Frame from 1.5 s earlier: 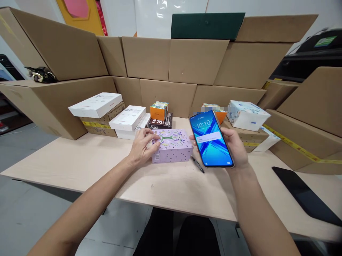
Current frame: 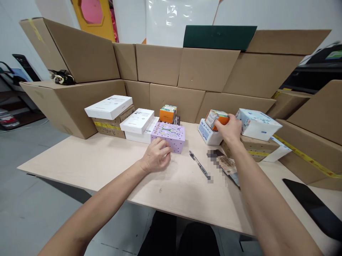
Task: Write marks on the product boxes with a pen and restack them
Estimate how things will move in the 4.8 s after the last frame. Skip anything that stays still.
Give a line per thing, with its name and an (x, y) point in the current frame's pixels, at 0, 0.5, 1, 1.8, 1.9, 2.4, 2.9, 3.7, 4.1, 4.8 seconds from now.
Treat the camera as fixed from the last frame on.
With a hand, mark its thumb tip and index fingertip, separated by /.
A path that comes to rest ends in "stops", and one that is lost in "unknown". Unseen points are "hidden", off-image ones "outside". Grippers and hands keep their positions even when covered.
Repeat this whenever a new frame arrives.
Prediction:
orange and teal product box: (217, 119) (194, 164) (184, 170) (189, 160) (191, 159) (185, 161) (185, 157) (188, 158) stops
left hand: (168, 153)/(172, 153) (170, 153)/(177, 149) (167, 155)/(177, 152) (175, 162)/(183, 147) (174, 163)/(184, 144) (178, 173)/(180, 140) (180, 172)/(185, 144) (177, 163)/(173, 135) (178, 167)/(175, 136) (184, 179)/(181, 139)
right hand: (216, 121)/(226, 115) (201, 148)/(193, 154) (194, 148)/(190, 154) (196, 158)/(187, 147) (197, 157)/(189, 146) (195, 163)/(188, 140) (190, 158)/(190, 139) (195, 158)/(193, 138) (193, 160)/(190, 139) (190, 159)/(190, 142)

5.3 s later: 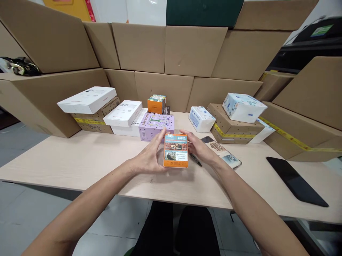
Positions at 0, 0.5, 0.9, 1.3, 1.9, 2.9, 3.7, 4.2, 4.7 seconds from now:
black pen: (196, 159) (194, 153) (213, 125) (212, 129) (210, 137) (207, 137) (201, 130) (194, 157) (194, 151)
left hand: (171, 170)/(164, 126) (171, 165)/(167, 128) (172, 166)/(166, 128) (173, 165)/(176, 143) (175, 164)/(177, 144) (176, 166)/(179, 143) (175, 167)/(177, 143) (174, 165)/(176, 141) (173, 163)/(175, 140)
right hand: (186, 133)/(179, 132) (189, 149)/(193, 151) (204, 121)/(204, 122) (197, 130)/(198, 126) (188, 134)/(186, 135) (185, 135)/(183, 137) (194, 134)/(198, 140) (187, 155)/(197, 158) (209, 153)/(217, 151)

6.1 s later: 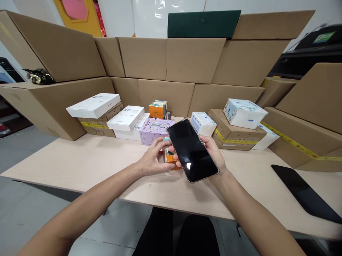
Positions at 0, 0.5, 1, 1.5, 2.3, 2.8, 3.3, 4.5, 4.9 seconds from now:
smartphone with patterned case: (192, 150) (197, 146) (214, 156) (230, 165) stops
black pen: (194, 156) (194, 156) (194, 156) (195, 156) (200, 144) (211, 143) (213, 141) hidden hidden
orange and teal product box: (172, 154) (174, 154) (175, 153) (176, 156) (148, 113) stops
white and blue tissue pack: (203, 123) (203, 123) (203, 123) (203, 123) (203, 123) (201, 118) (195, 144) (180, 157) (180, 157)
left hand: (172, 166)/(175, 144) (172, 166)/(175, 144) (172, 167)/(174, 145) (173, 172)/(175, 148) (182, 124)/(182, 115) (215, 126)/(212, 120) (182, 156)/(195, 140) (164, 142)/(164, 150) (162, 173)/(170, 147)
right hand: (195, 136)/(175, 140) (201, 133)/(181, 135) (206, 152)/(209, 148) (195, 153)/(199, 155) (207, 150)/(204, 149) (213, 148)/(211, 146) (217, 151)/(215, 146) (198, 149)/(200, 151) (199, 165)/(190, 144)

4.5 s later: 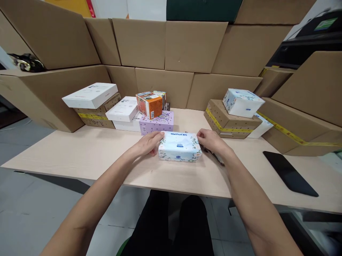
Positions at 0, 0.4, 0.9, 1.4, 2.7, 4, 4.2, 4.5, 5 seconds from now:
black pen: hidden hidden hidden hidden (228, 118) (207, 126) (207, 125) (211, 123) (201, 146)
white and blue tissue pack: (180, 146) (180, 146) (179, 143) (179, 140) (180, 141) (179, 140) (179, 140) (179, 141) (174, 139)
left hand: (164, 132)/(164, 139) (163, 160)/(170, 136) (168, 140)/(168, 134) (165, 131)/(165, 137) (171, 150)/(176, 137) (173, 148)/(176, 137) (174, 148)/(176, 137) (173, 148)/(176, 137) (166, 144)/(169, 135)
right hand: (196, 138)/(198, 140) (198, 152)/(189, 133) (192, 137)/(186, 136) (194, 127)/(187, 136) (214, 115)/(214, 118) (192, 128)/(192, 133) (192, 127)/(192, 133) (196, 123)/(196, 129) (195, 148)/(205, 150)

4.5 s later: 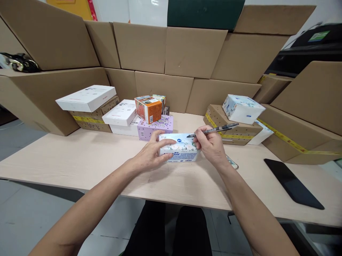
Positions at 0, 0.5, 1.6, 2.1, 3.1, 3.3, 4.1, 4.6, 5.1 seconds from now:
smartphone with patterned case: (230, 161) (230, 161) (234, 152) (191, 174) (221, 171) (240, 167) (237, 170) stops
black pen: (213, 130) (201, 153) (199, 160) (199, 160) (199, 160) (199, 160) (194, 151) (195, 149) hidden
white and blue tissue pack: (179, 147) (174, 145) (178, 143) (173, 141) (181, 143) (180, 144) (194, 126) (180, 114) (186, 117)
left hand: (172, 155)/(176, 144) (165, 151)/(169, 141) (168, 151)/(168, 138) (168, 151)/(167, 138) (167, 155)/(168, 138) (166, 157)/(168, 139) (186, 140)/(185, 121) (217, 118)/(215, 102) (260, 112)/(255, 105)
right hand: (197, 129)/(197, 136) (195, 155)/(206, 158) (244, 142)/(220, 138) (204, 163)/(179, 154) (235, 161)/(208, 151) (238, 158)/(233, 154) (197, 156)/(199, 156) (201, 155)/(200, 154) unknown

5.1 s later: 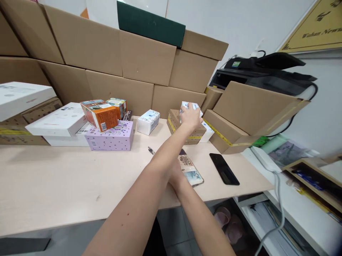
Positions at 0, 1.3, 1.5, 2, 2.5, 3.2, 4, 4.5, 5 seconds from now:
black pen: hidden hidden hidden hidden (152, 152) (160, 149) (151, 152) (152, 154) (149, 152)
white and blue tissue pack: (191, 112) (122, 162) (122, 162) (129, 161) (127, 161) (129, 157) (126, 158) stops
left hand: (203, 118)/(199, 112) (90, 147)/(103, 141) (97, 160)/(106, 141) (107, 155)/(113, 146) (104, 186)/(116, 149) (107, 157)/(113, 149) (112, 159)/(113, 148) stops

